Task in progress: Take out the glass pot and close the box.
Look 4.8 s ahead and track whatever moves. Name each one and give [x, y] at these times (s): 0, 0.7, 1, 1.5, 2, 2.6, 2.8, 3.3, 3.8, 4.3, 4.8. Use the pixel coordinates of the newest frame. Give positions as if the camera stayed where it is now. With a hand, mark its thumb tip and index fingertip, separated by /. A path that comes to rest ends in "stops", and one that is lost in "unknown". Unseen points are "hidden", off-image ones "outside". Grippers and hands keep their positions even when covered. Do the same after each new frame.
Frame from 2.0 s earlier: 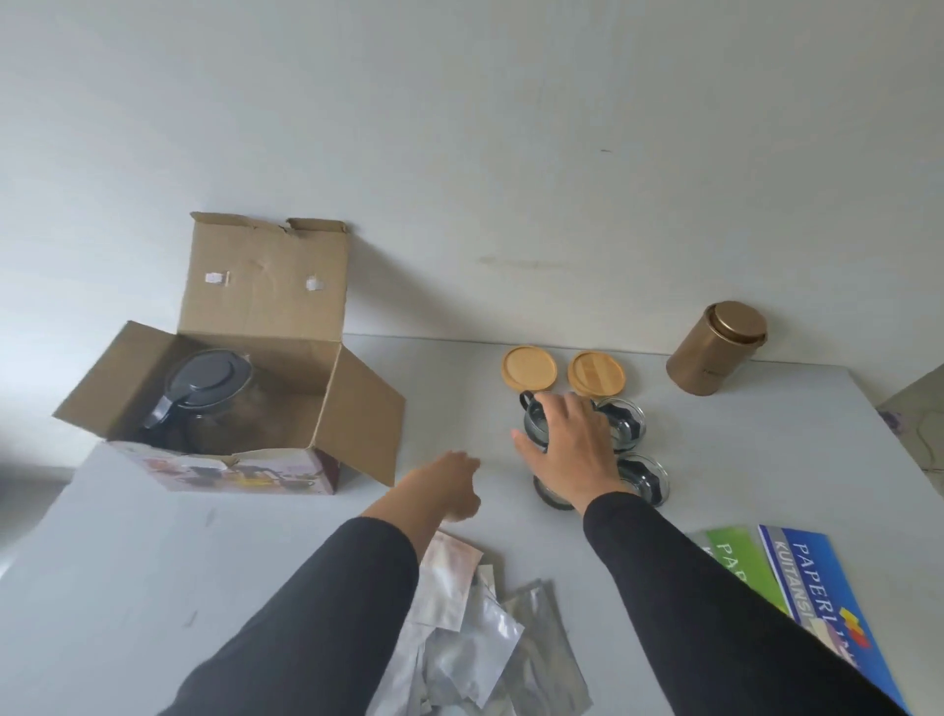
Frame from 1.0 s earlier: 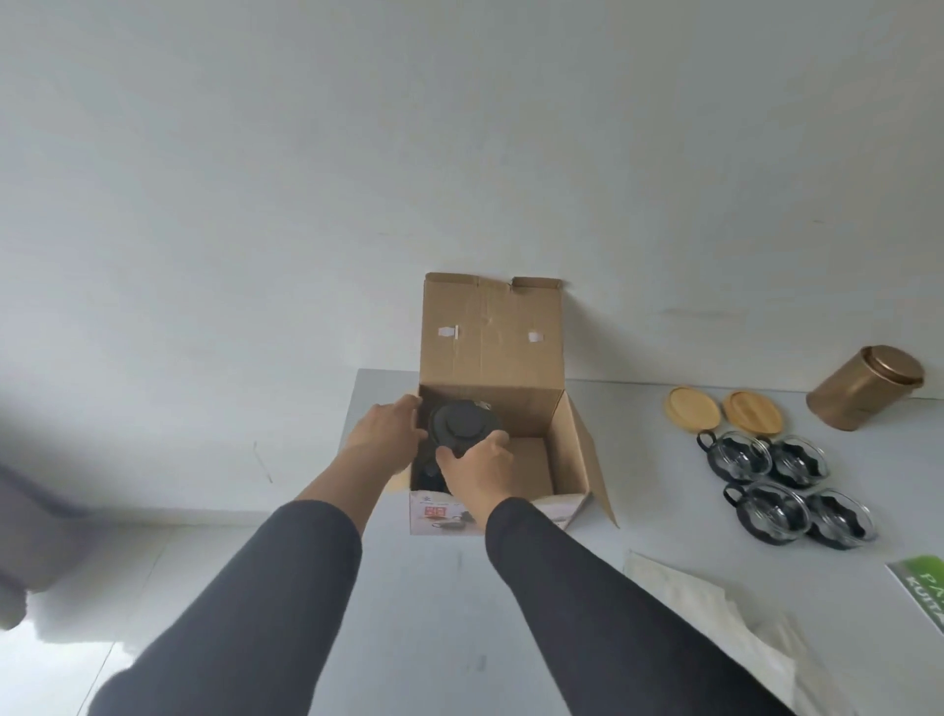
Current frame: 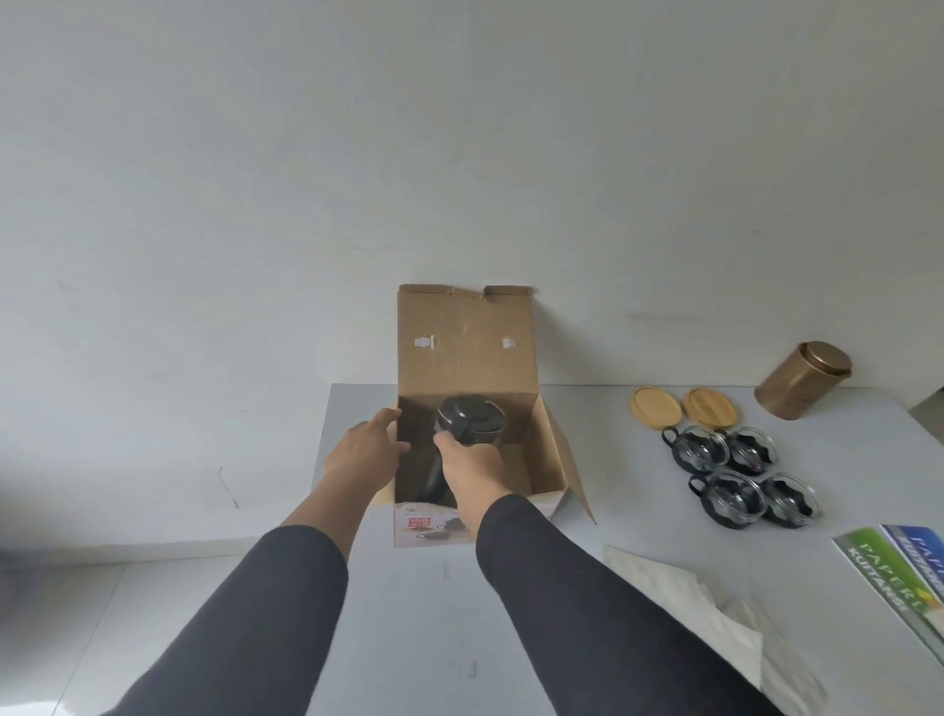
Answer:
glass teapot with black lid and handle: [470, 428] [594, 348] [658, 378] [660, 415] [659, 421] [657, 432] stops
red cardboard box: [475, 464] [470, 461] [470, 461] [470, 461] [470, 461] [470, 461] [470, 461] [476, 468] [442, 456] [438, 447] [440, 443]
left hand: [399, 436]/[395, 406] [543, 423]/[532, 397] [633, 474]/[622, 447] [639, 532]/[613, 498] [635, 531]/[610, 494] [649, 508]/[619, 483] [628, 464]/[613, 448] [385, 465]/[325, 439] [350, 456]/[339, 418] [407, 412]/[390, 427] [385, 398]/[357, 352]
right hand: [443, 431]/[449, 450] [662, 308]/[641, 365] [702, 352]/[697, 398] [689, 401]/[691, 440] [687, 415]/[685, 445] [707, 404]/[713, 427] [704, 391]/[706, 413] [568, 470]/[577, 489] [562, 451]/[570, 452] [488, 427]/[491, 438] [492, 386]/[512, 352]

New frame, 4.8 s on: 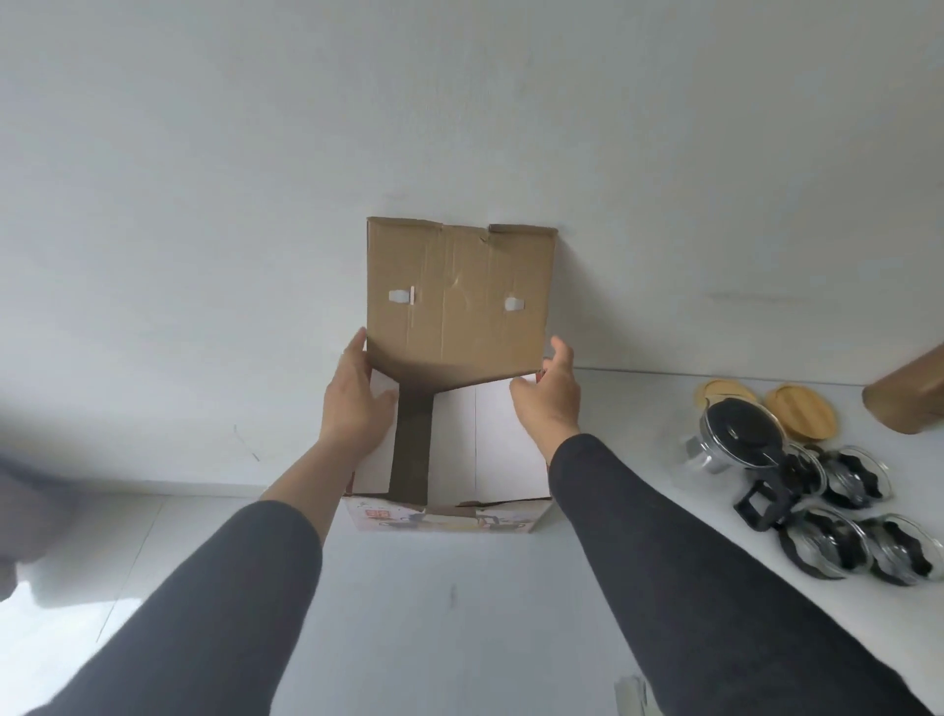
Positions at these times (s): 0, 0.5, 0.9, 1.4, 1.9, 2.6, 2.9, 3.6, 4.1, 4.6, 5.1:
red cardboard box: [454, 443] [455, 445] [457, 452] [455, 452] [454, 443] [455, 439] [454, 440] [461, 434] [460, 429] [461, 425] [462, 411]
left hand: [390, 388]/[359, 329] [394, 391]/[375, 347] [306, 468]/[354, 418] [363, 489]/[371, 460] [369, 480]/[371, 451] [357, 468]/[370, 446] [360, 464]/[368, 450] [364, 468]/[366, 446] [364, 463]/[364, 457] [367, 459]/[377, 450] [421, 462]/[417, 404]
right hand: [523, 380]/[552, 337] [532, 388]/[530, 367] [599, 427]/[581, 433] [540, 491]/[539, 458] [533, 481]/[533, 477] [536, 480]/[527, 486] [469, 515]/[474, 512] [469, 504]/[469, 504] [477, 501]/[471, 512] [469, 500]/[470, 503] [478, 455]/[484, 406]

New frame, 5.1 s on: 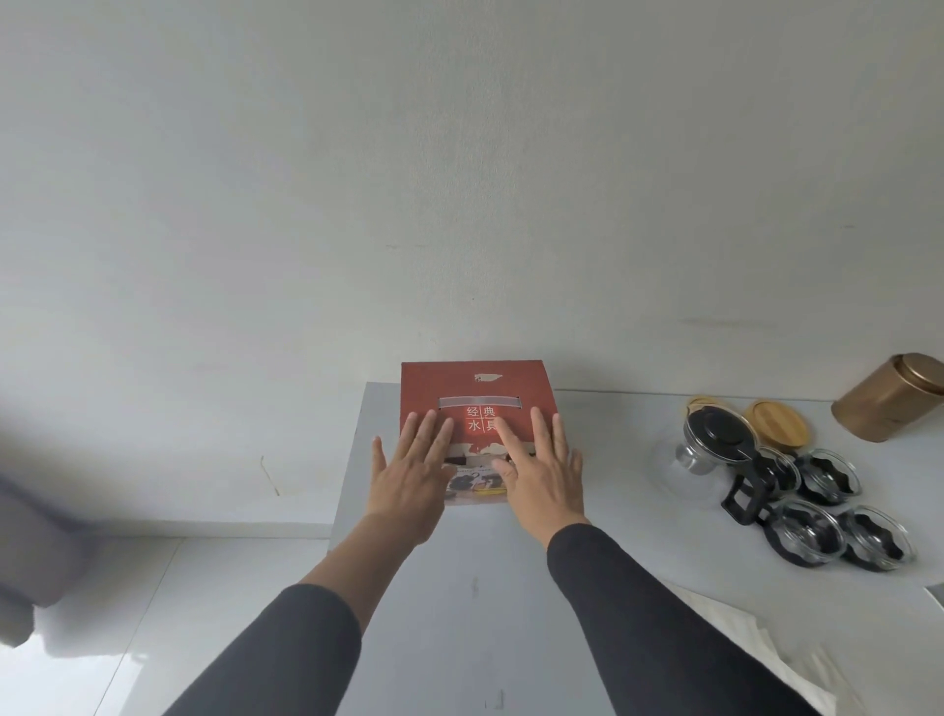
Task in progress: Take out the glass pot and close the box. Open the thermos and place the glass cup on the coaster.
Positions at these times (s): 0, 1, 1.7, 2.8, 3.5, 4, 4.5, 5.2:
red cardboard box: [476, 430] [459, 398] stops
bronze thermos lid: [922, 371] [922, 371] [922, 371] [922, 371] [923, 359] [921, 367] [927, 367] outside
left hand: [449, 460]/[443, 411] [452, 412]/[432, 368] [626, 456]/[592, 403] outside/[931, 403] outside/[893, 352] outside/[883, 364] outside/[885, 362] [879, 448]/[842, 416]
right hand: [497, 453]/[499, 413] [522, 453]/[552, 398] [726, 487]/[736, 426] outside [919, 358]/[911, 351] [911, 365]/[917, 357] [917, 374]/[907, 352] outside

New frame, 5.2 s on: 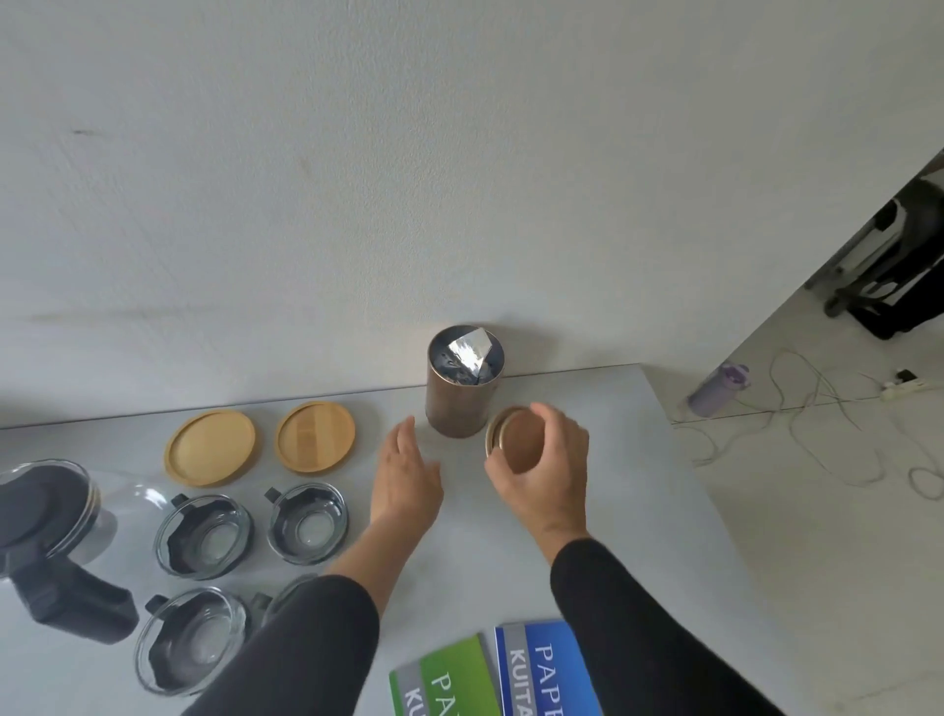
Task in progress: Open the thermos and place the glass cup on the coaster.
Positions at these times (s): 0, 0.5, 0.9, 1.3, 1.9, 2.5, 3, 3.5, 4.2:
bronze thermos lid: [518, 438] [475, 484] [482, 490] stops
glass cup with black handle: [308, 523] [308, 523] [308, 523] [308, 523] [305, 522] [333, 510] [410, 544] [404, 574] [404, 574]
round wooden coaster: [316, 435] [316, 435] [316, 435] [316, 435] [316, 435] [316, 435] [316, 435] [316, 435] [296, 475]
left hand: [432, 458]/[403, 416] [413, 499]/[414, 461] [403, 506]/[401, 460] [199, 691]/[151, 653] outside/[102, 697] outside/[106, 704] outside/[103, 699] stops
right hand: [491, 452]/[527, 408] [458, 498]/[482, 447] [452, 495]/[482, 444] [359, 589]/[397, 518] [254, 573]/[327, 481] [292, 547]/[344, 474] [377, 581]/[418, 502] [294, 493]/[321, 429] [288, 520]/[287, 439]

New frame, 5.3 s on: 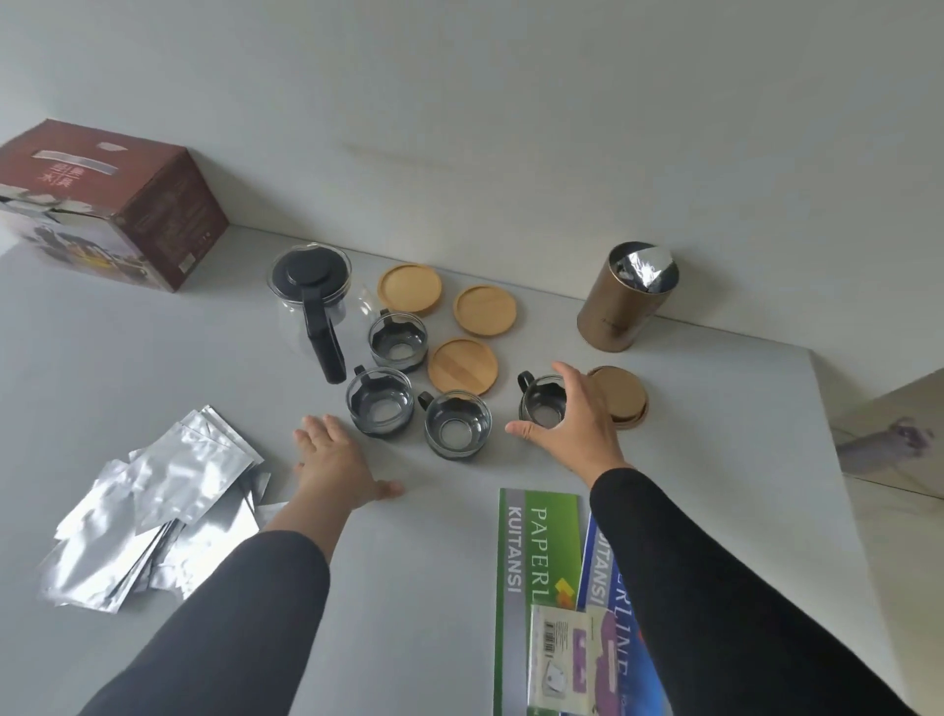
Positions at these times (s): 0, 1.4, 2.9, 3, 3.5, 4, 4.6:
glass cup with black handle: [547, 404] [475, 296] [487, 299] stops
glass cup with black handle: [457, 425] [457, 425] [456, 358] [456, 358] [480, 371] [463, 368] [463, 368]
left hand: [403, 485]/[321, 413] [397, 479]/[313, 414] [406, 484]/[320, 413] [405, 485]/[321, 414] [405, 486]/[322, 415] [369, 481]/[314, 386] [357, 466]/[315, 372]
right hand: [507, 424]/[553, 363] [461, 309]/[496, 276] [435, 389]/[472, 304] [439, 390]/[476, 307] [469, 408]/[503, 322] [423, 315]/[448, 266] [363, 339]/[404, 307]

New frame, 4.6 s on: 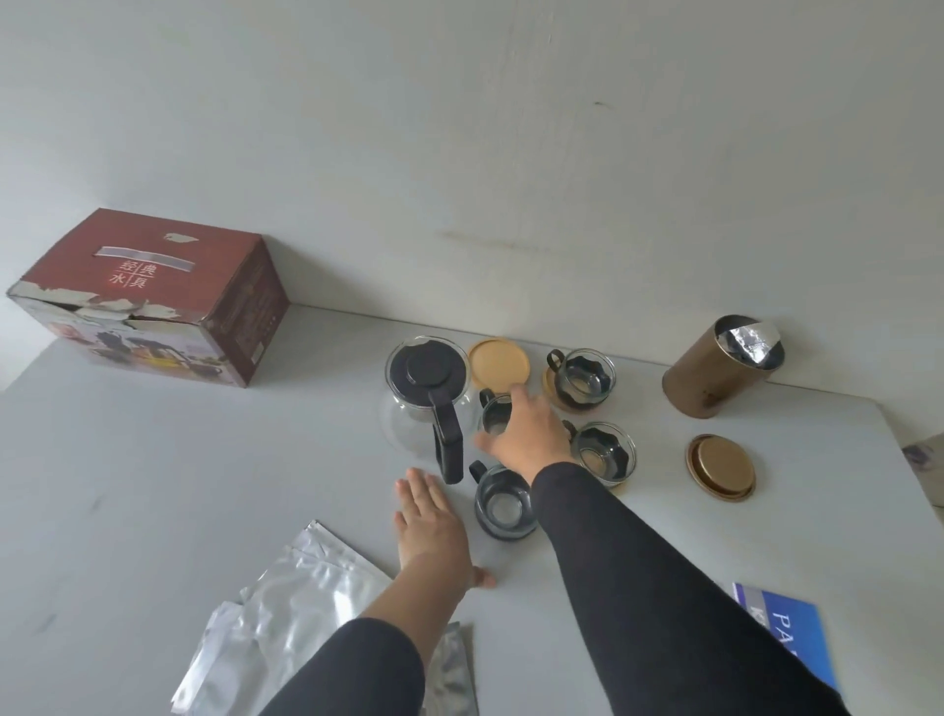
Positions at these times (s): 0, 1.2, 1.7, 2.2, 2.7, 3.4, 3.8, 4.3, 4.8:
glass cup with black handle: [501, 418] [608, 573] [613, 578] [613, 578] [613, 578] [613, 578] [613, 578] [611, 586] [567, 433]
round wooden coaster: [499, 365] [499, 365] [499, 365] [496, 362] [488, 359] [503, 432] stops
left hand: [485, 573]/[422, 469] [488, 570]/[424, 489] [475, 558]/[413, 479] [470, 549]/[414, 475] [469, 549]/[415, 473] [467, 549]/[418, 474] [466, 547]/[414, 472] [474, 560]/[416, 478] [476, 550]/[414, 472]
right hand: [476, 432]/[509, 392] [581, 607]/[612, 530] [581, 465]/[600, 424] [496, 391]/[514, 349] [477, 387]/[498, 337] [509, 461]/[495, 389] [524, 440]/[524, 391] [585, 624]/[599, 532] [541, 469]/[568, 395]

